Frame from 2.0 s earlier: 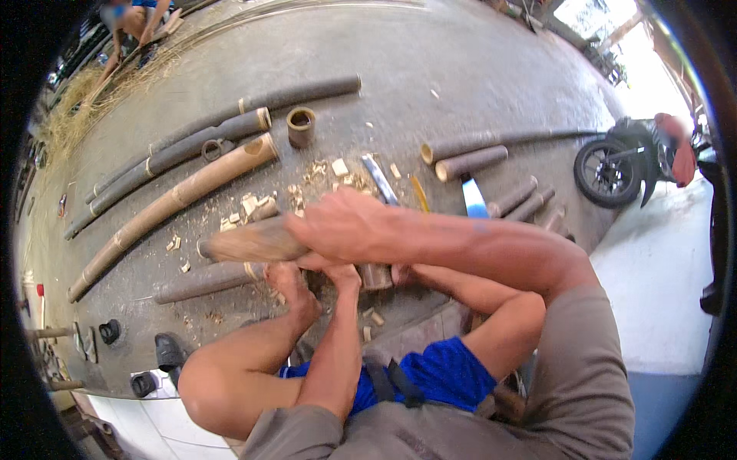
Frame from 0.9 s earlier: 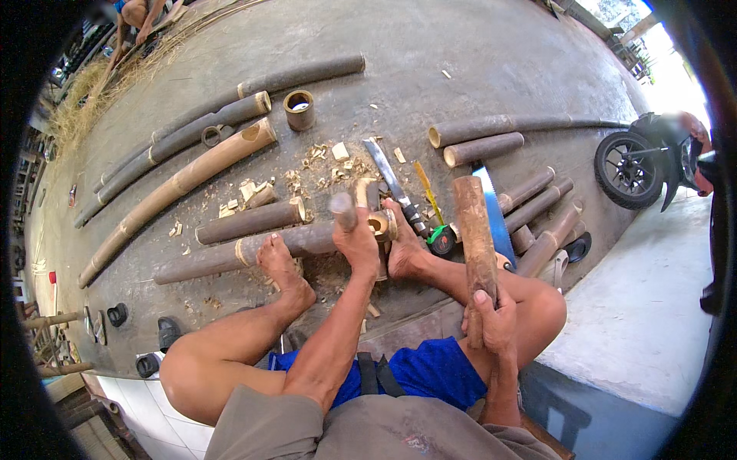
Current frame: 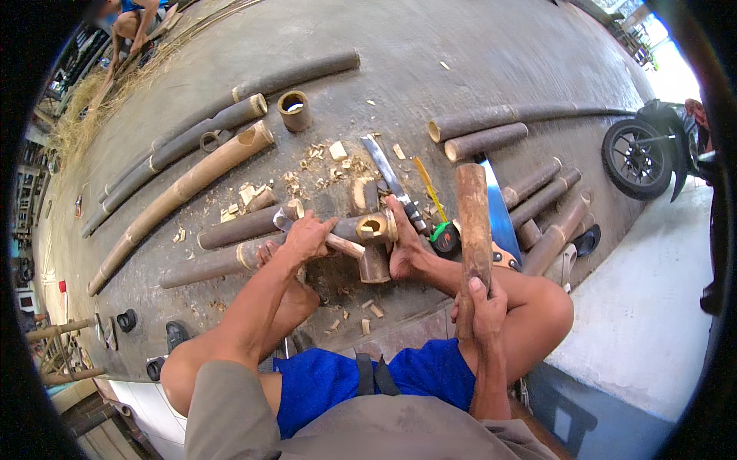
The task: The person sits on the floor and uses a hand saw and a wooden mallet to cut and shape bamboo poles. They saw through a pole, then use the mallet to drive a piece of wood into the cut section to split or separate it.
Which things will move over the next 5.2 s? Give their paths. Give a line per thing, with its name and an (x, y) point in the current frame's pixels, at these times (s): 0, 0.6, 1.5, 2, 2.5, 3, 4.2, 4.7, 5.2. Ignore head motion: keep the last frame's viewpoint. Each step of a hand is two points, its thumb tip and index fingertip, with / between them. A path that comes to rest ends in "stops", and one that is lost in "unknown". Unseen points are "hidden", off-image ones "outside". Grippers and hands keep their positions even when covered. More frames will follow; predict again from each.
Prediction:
wooden club mallet: (474, 244) (455, 225) (494, 236) (510, 246) (546, 245) (594, 237) (602, 250) (478, 242) (498, 243)
wooden-handled chisel: (319, 236) (252, 87) (431, 223) (440, 223) (434, 223) (431, 221) (428, 225) (422, 229) (361, 195)
left hand: (321, 248)/(334, 223) (259, 70)/(262, 81) (440, 222)/(431, 206) (452, 226)/(442, 215) (446, 226)/(433, 215) (444, 222)/(432, 217) (440, 230)/(427, 226) (431, 229)/(422, 223) (377, 195)/(369, 199)
right hand: (474, 278)/(466, 278) (454, 258)/(454, 262) (481, 286)/(475, 276) (496, 298)/(492, 287) (508, 299)/(505, 284) (529, 270)/(543, 266) (537, 272)/(541, 273) (495, 265)/(501, 266) (484, 273)/(483, 275)

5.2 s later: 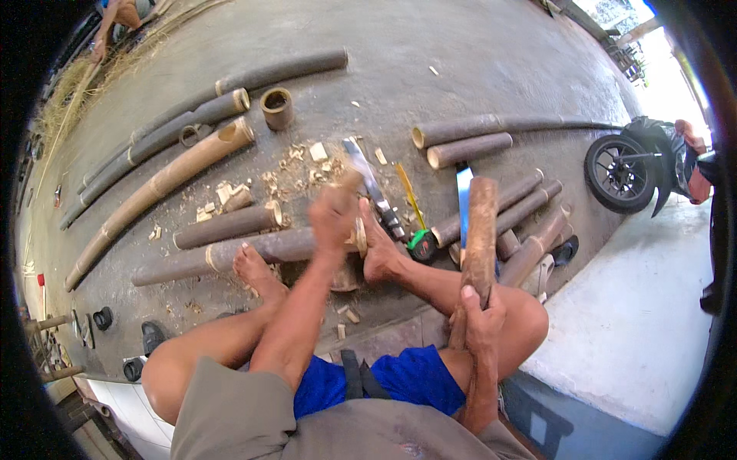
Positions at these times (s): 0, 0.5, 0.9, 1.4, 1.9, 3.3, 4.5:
wooden club mallet: (478, 255) (498, 273) (519, 259) (460, 258) (499, 253) (225, 205) (432, 184)
wooden-handled chisel: (341, 201) (417, 248) (404, 236) (402, 241) (398, 243) (283, 244) (410, 251)
left hand: (357, 202)/(349, 205) (426, 251)/(416, 242) (415, 241)/(403, 235) (410, 244)/(401, 238) (404, 247)/(394, 242) (292, 233)/(293, 240) (419, 252)/(405, 243)
right hand: (462, 286)/(461, 286) (488, 300)/(484, 297) (484, 293)/(485, 289) (475, 284)/(482, 280) (476, 290)/(477, 292) (287, 277)/(284, 208) (418, 280)/(447, 220)

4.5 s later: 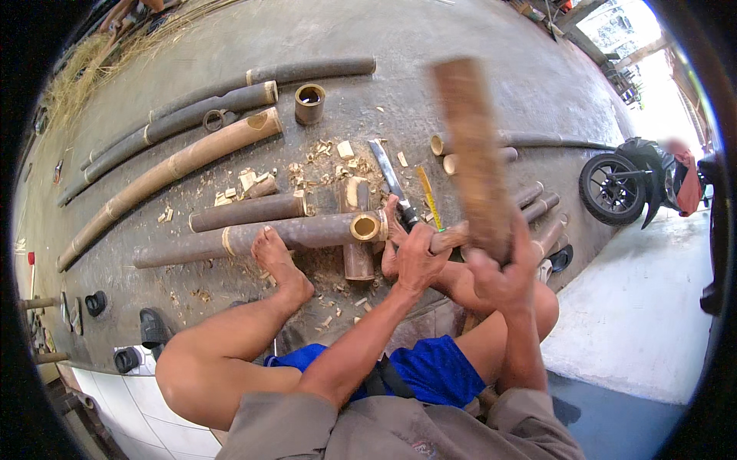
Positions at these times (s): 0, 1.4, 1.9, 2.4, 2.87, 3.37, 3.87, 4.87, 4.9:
wooden club mallet: (479, 172) (517, 251) (442, 238) (318, 218) (331, 221) (535, 249) (577, 219) (551, 206) (534, 206)
wooden-handled chisel: (435, 243) (412, 241) (309, 224) (309, 244) (322, 247) (310, 227) (310, 186) (283, 143) (286, 157)
left hand: (443, 243)/(431, 235) (421, 245)/(411, 239) (324, 208)/(324, 217) (316, 227)/(314, 221) (339, 227)/(337, 217) (310, 234)/(325, 211) (326, 197)/(311, 188) (288, 121)/(289, 131) (294, 134)/(295, 144)
right hand: (467, 251)/(487, 204) (485, 272)/(485, 268) (439, 271)/(452, 240) (349, 257)/(334, 191) (365, 263)/(358, 206) (534, 284)/(521, 274) (588, 261)/(557, 258) (535, 268)/(523, 256) (520, 268)/(514, 254)

